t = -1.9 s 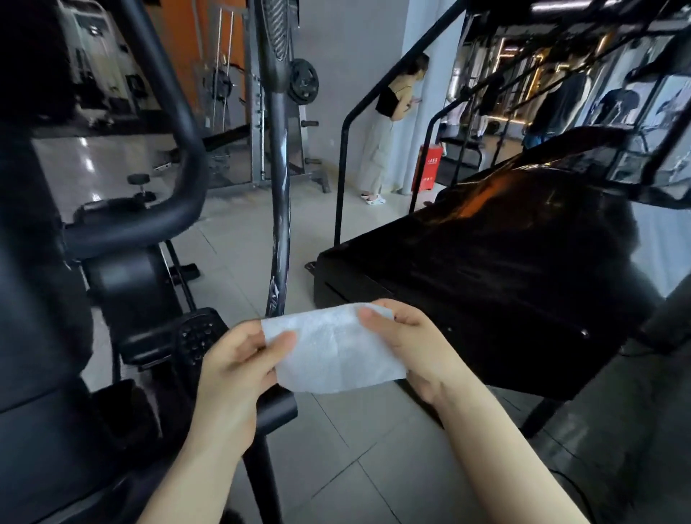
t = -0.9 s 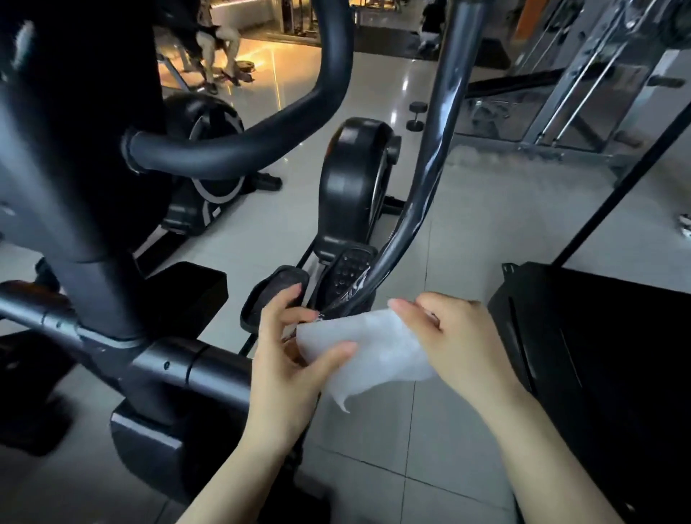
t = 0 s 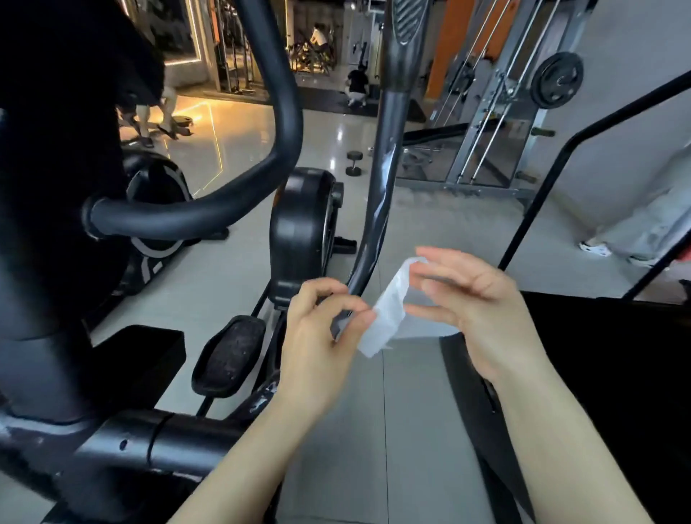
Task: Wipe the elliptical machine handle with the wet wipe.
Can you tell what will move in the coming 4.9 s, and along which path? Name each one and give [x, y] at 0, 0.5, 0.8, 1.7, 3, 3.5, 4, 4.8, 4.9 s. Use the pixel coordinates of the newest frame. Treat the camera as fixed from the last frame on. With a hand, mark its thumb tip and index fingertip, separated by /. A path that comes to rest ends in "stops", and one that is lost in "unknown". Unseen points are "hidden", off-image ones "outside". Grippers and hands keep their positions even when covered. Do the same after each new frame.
white wet wipe: [397, 307] [406, 128] [386, 142] [394, 189] [392, 214] [390, 207] [346, 317] [351, 296] [355, 297]
left hand: [372, 310]/[375, 315] [367, 182]/[369, 184] [298, 178]/[283, 168] [277, 188]/[258, 159] [287, 287]/[296, 255] [245, 364]/[232, 342] [240, 379]/[231, 356] [211, 395]/[201, 365] [205, 395]/[197, 367]
right hand: [423, 281]/[415, 255] [394, 108]/[383, 98] [391, 147]/[370, 123] [367, 200]/[363, 183] [368, 225]/[373, 206] [368, 222]/[376, 199] [319, 328]/[324, 327] [333, 320]/[338, 320] [335, 321]/[337, 324]

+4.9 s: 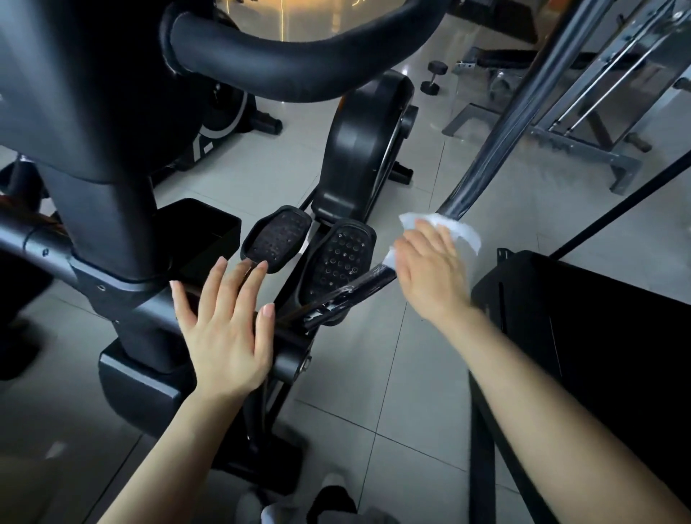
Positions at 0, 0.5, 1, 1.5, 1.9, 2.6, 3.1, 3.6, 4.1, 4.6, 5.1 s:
white wet wipe: [434, 233] [415, 249] [396, 256] [392, 258] [360, 289] [385, 268] [376, 275] [502, 138] [454, 211] [505, 291] [500, 306]
left hand: [262, 295]/[254, 264] [259, 296]/[256, 263] [259, 298]/[258, 263] [259, 298]/[258, 261] [261, 298]/[254, 263] [260, 298]/[249, 261] [260, 303]/[254, 263] [286, 304]/[270, 260] [441, 287]/[424, 249] [450, 315]/[480, 304] [497, 290]/[493, 286]
right hand: [404, 254]/[403, 258] [395, 269]/[388, 267] [366, 272]/[364, 279] [358, 283]/[352, 280] [318, 305]/[299, 300] [344, 279]/[347, 278] [341, 286]/[342, 288] [473, 167]/[480, 158] [435, 237]/[430, 249] [531, 252]/[520, 252] [539, 284]/[537, 263]

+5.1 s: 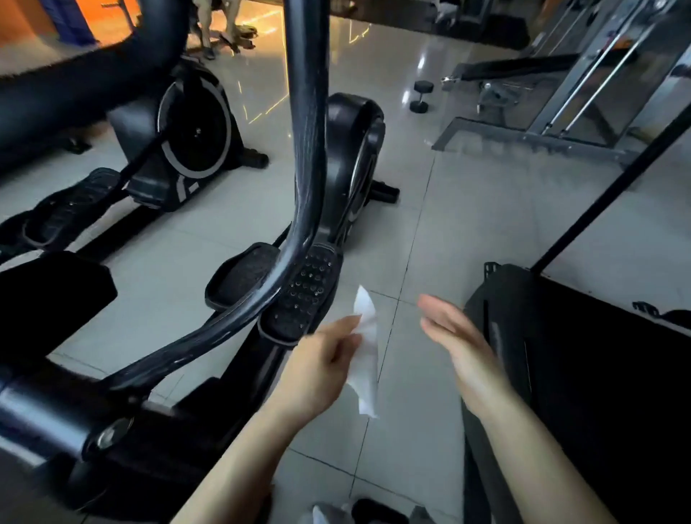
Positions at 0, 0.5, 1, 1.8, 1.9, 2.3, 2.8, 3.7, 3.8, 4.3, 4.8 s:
white wet wipe: [364, 351] [380, 298] [376, 214] [276, 135] [282, 135] [295, 62] [334, 63] [348, 74] [355, 81] [316, 169] [333, 101]
left hand: [355, 333]/[361, 327] [352, 276]/[360, 262] [355, 218]/[348, 211] [276, 146]/[256, 144] [289, 148]/[285, 132] [379, 119]/[378, 97] [430, 107]/[421, 108] [423, 152]/[426, 161] [422, 145]/[421, 155] [422, 152]/[420, 166] [434, 144]/[431, 158]
right hand: [418, 322]/[414, 297] [373, 275]/[367, 268] [374, 187]/[358, 206] [255, 111]/[253, 121] [251, 114]/[252, 127] [282, 6]/[261, 54] [322, 30]/[326, 23] [343, 46]/[348, 16] [337, 50]/[359, 42] [292, 149]/[299, 138] [324, 82]/[325, 49]

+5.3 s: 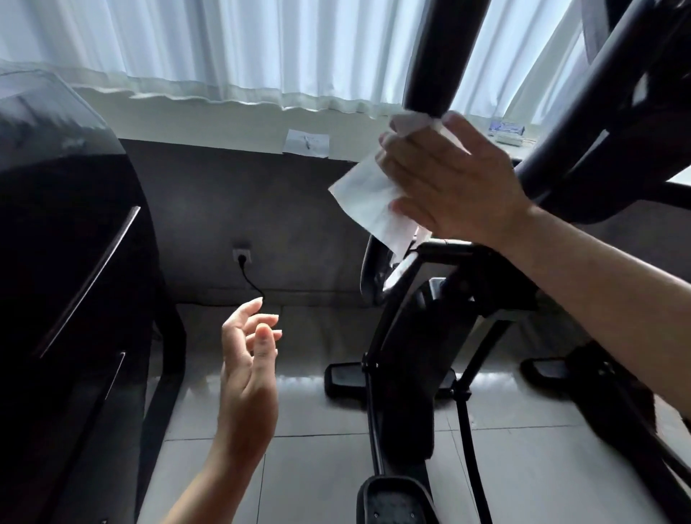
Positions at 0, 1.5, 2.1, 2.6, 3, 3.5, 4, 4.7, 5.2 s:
white wet wipe: [380, 194] [372, 281] [387, 295] [396, 282] [396, 282] [406, 270] [384, 297] [396, 269] [377, 297]
left hand: [262, 329]/[264, 302] [356, 247]/[346, 231] [362, 269]/[360, 245] [401, 251]/[352, 191] [404, 253]/[346, 186] [402, 253]/[342, 183] [398, 251]/[329, 184] [283, 274]/[287, 261] [300, 310]/[313, 301]
right hand: [391, 193]/[390, 149] [371, 273]/[401, 252] [387, 296]/[378, 282] [399, 280]/[367, 284] [387, 282]/[363, 295] [397, 275]/[382, 277] [376, 281]/[358, 278] [391, 271]/[382, 275] [394, 284]/[371, 276]

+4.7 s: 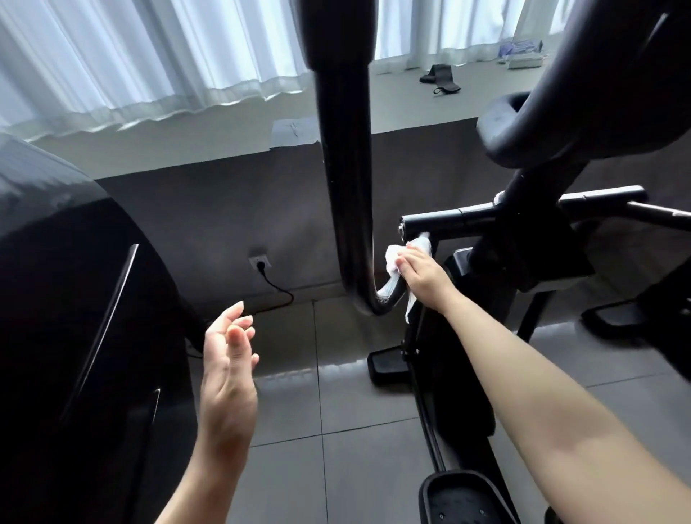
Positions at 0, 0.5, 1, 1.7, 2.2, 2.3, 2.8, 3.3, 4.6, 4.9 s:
white wet wipe: [405, 259] [371, 316] [393, 464] [237, 419] [239, 349] [244, 327] [288, 229] [336, 180] [595, 119] [679, 114]
left hand: [234, 329]/[248, 302] [278, 355]/[298, 334] [348, 412]/[381, 420] [211, 397]/[209, 390] [207, 347]/[212, 343] [224, 316]/[232, 310] [284, 215]/[280, 214] [333, 168]/[336, 169] [602, 117]/[643, 106] outside
right hand: [399, 263]/[390, 269] [390, 295]/[359, 292] [402, 394]/[370, 405] [273, 424]/[263, 406] [260, 338]/[249, 344] [267, 320]/[259, 326] [306, 232]/[313, 213] [355, 177]/[352, 176] [618, 111]/[618, 109] outside

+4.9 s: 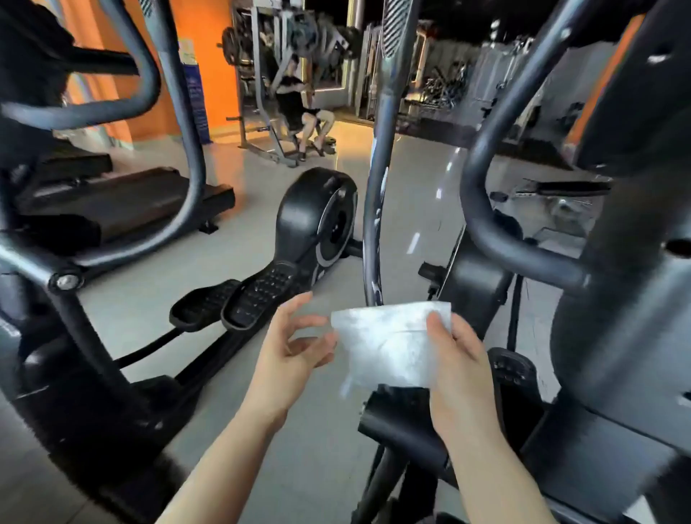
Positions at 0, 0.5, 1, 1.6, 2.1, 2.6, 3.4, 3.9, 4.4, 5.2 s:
white wet wipe: [391, 346] [404, 95] [367, 156] [386, 114] [374, 130] [364, 227] [372, 170] [371, 214] [365, 230] [359, 292]
left hand: [334, 338]/[316, 296] [318, 138]/[333, 138] [336, 132]/[353, 130] [331, 151]/[349, 152] [334, 159]/[349, 160] [329, 175]/[344, 175] [335, 199]/[348, 199] [331, 208]/[344, 210] [325, 231]/[336, 236] [327, 254]/[337, 260]
right hand: [428, 313]/[417, 323] [391, 115]/[391, 92] [370, 167]/[394, 139] [386, 119]/[402, 104] [373, 140]/[374, 128] [380, 225]/[377, 215] [381, 173]/[374, 167] [371, 227]/[373, 213] [369, 231]/[386, 227] [364, 282]/[383, 283]

